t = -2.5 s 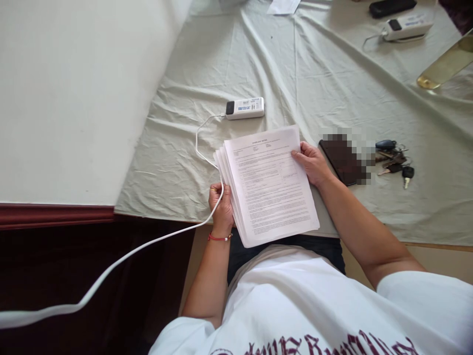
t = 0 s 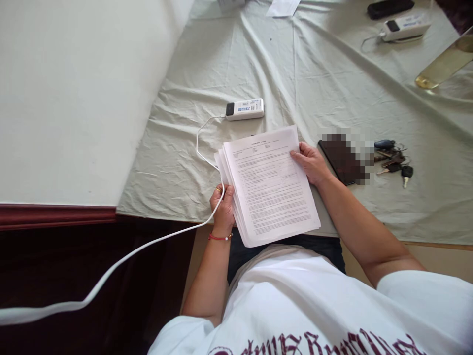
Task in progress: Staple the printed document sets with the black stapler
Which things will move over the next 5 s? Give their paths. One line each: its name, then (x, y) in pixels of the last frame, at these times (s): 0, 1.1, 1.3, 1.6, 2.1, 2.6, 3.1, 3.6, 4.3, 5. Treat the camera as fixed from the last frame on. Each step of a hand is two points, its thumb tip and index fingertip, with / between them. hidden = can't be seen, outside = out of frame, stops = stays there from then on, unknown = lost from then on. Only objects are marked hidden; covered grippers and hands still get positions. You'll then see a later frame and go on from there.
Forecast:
stack of printed documents: (271, 185) (269, 186) (269, 186) (269, 187) (269, 189) (270, 192) (271, 194) (274, 215) (277, 226) (281, 223)
left hand: (232, 187)/(230, 191) (234, 188)/(231, 185) (232, 187)/(231, 186) (233, 187)/(230, 191) (234, 189)/(225, 189) (234, 186)/(221, 177) (241, 189)/(239, 182) (256, 213)/(263, 206) (256, 214)/(269, 211) (251, 212)/(260, 211)
right hand: (290, 153)/(290, 150) (290, 152)/(292, 151) (290, 152)/(292, 151) (291, 150)/(293, 151) (291, 149)/(295, 152) (290, 150)/(294, 153) (284, 157)/(282, 154) (278, 151)/(277, 143) (241, 171)/(247, 175) (254, 167)/(258, 174)

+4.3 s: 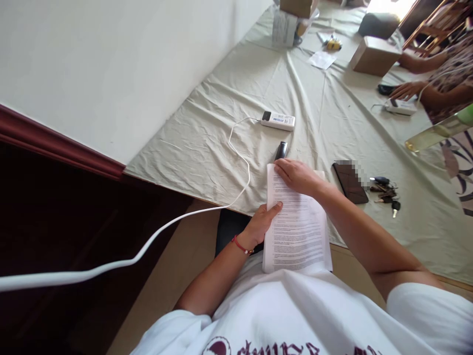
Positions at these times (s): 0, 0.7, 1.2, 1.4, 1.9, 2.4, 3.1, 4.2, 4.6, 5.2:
stack of printed documents: (297, 219) (295, 220) (293, 214) (292, 210) (292, 209) (292, 209) (296, 207) (295, 219) stops
black stapler: (282, 151) (282, 151) (282, 151) (282, 151) (279, 154) (277, 161) (275, 161) (281, 154) stops
left hand: (284, 202)/(289, 206) (277, 200)/(278, 205) (275, 196)/(273, 202) (272, 199)/(269, 207) (271, 198)/(270, 209) (269, 198)/(271, 207) (271, 198)/(270, 208) (268, 214)/(268, 220) (270, 215)/(269, 218) (284, 234)/(284, 230)
right hand: (277, 164)/(276, 170) (280, 167)/(279, 174) (286, 164)/(285, 170) (289, 162)/(288, 168) (283, 138)/(283, 136) (262, 139)/(264, 133) (262, 139)/(264, 136) (298, 154)/(297, 159) stops

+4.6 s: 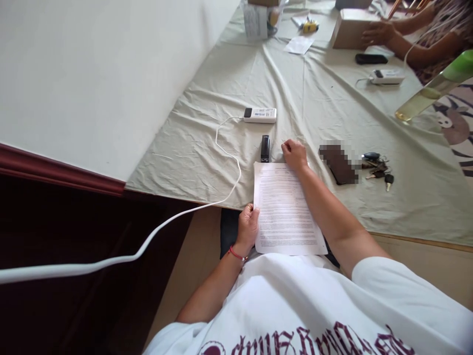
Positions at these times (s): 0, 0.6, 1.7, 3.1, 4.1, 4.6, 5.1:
left hand: (260, 207)/(261, 211) (274, 223)/(277, 219) (274, 227)/(277, 223) (282, 225)/(283, 223) (264, 201)/(259, 194) (265, 176)/(266, 173) (261, 174)/(264, 178)
right hand: (283, 145)/(284, 151) (284, 145)/(283, 150) (287, 166)/(283, 164) (287, 163)/(282, 163) (293, 160)/(289, 165) (291, 161)/(287, 166) (290, 161)/(283, 162)

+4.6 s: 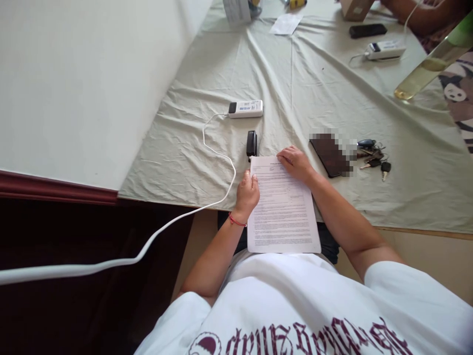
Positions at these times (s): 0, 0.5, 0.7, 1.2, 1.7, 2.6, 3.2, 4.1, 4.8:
stack of printed documents: (282, 204) (280, 204) (280, 204) (281, 205) (279, 205) (283, 196) (284, 195) (285, 191) (288, 191)
left hand: (253, 174)/(254, 172) (248, 173)/(252, 177) (248, 171)/(253, 176) (249, 172)/(254, 177) (247, 173)/(251, 181) (245, 171)/(245, 179) (246, 173)/(245, 181) (248, 175)/(246, 182) (250, 176)/(249, 181)
right hand: (278, 157)/(275, 162) (276, 157)/(270, 159) (276, 157)/(269, 159) (261, 161)/(251, 158) (251, 159)/(244, 161) (266, 155)/(264, 159) (265, 152)/(264, 156) (263, 150)/(264, 154) (256, 153)/(264, 154)

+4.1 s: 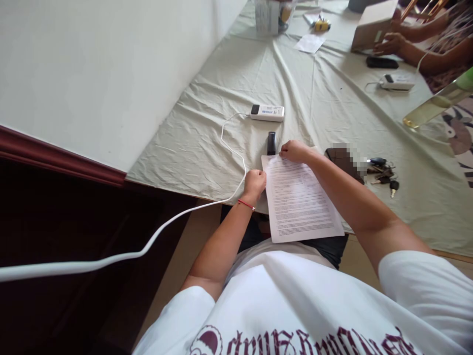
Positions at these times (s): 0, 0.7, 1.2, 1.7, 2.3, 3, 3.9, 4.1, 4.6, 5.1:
stack of printed documents: (299, 195) (302, 195) (300, 195) (298, 195) (297, 197) (296, 194) (294, 204) (289, 199) (285, 193) (284, 184)
left hand: (265, 175)/(264, 182) (266, 176)/(267, 180) (264, 176)/(264, 181) (263, 174)/(265, 180) (263, 173)/(266, 181) (267, 173)/(267, 180) (266, 183)/(264, 188) (259, 184)/(258, 185) (254, 181)/(253, 182) (267, 186)/(267, 181)
right hand: (282, 154)/(280, 157) (275, 156)/(281, 158) (272, 153)/(280, 157) (269, 131)/(276, 128) (260, 144)/(267, 131) (264, 146)/(266, 132) (289, 141)/(289, 141) (308, 146)/(302, 148) (299, 170)/(295, 171) (304, 162)/(296, 159)

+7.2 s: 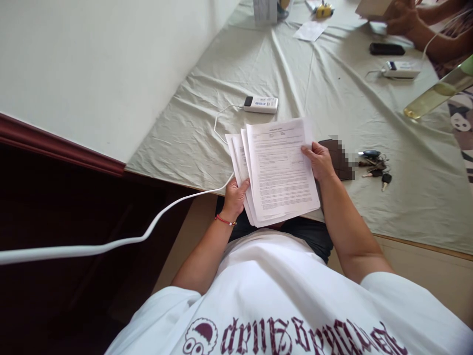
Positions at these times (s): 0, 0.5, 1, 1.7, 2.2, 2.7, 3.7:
right hand: (302, 147)/(301, 145) (300, 150)/(300, 143) (296, 153)/(298, 148) (308, 145)/(311, 140) (306, 146)/(308, 139) (304, 147)/(306, 142) (303, 148)/(303, 144)

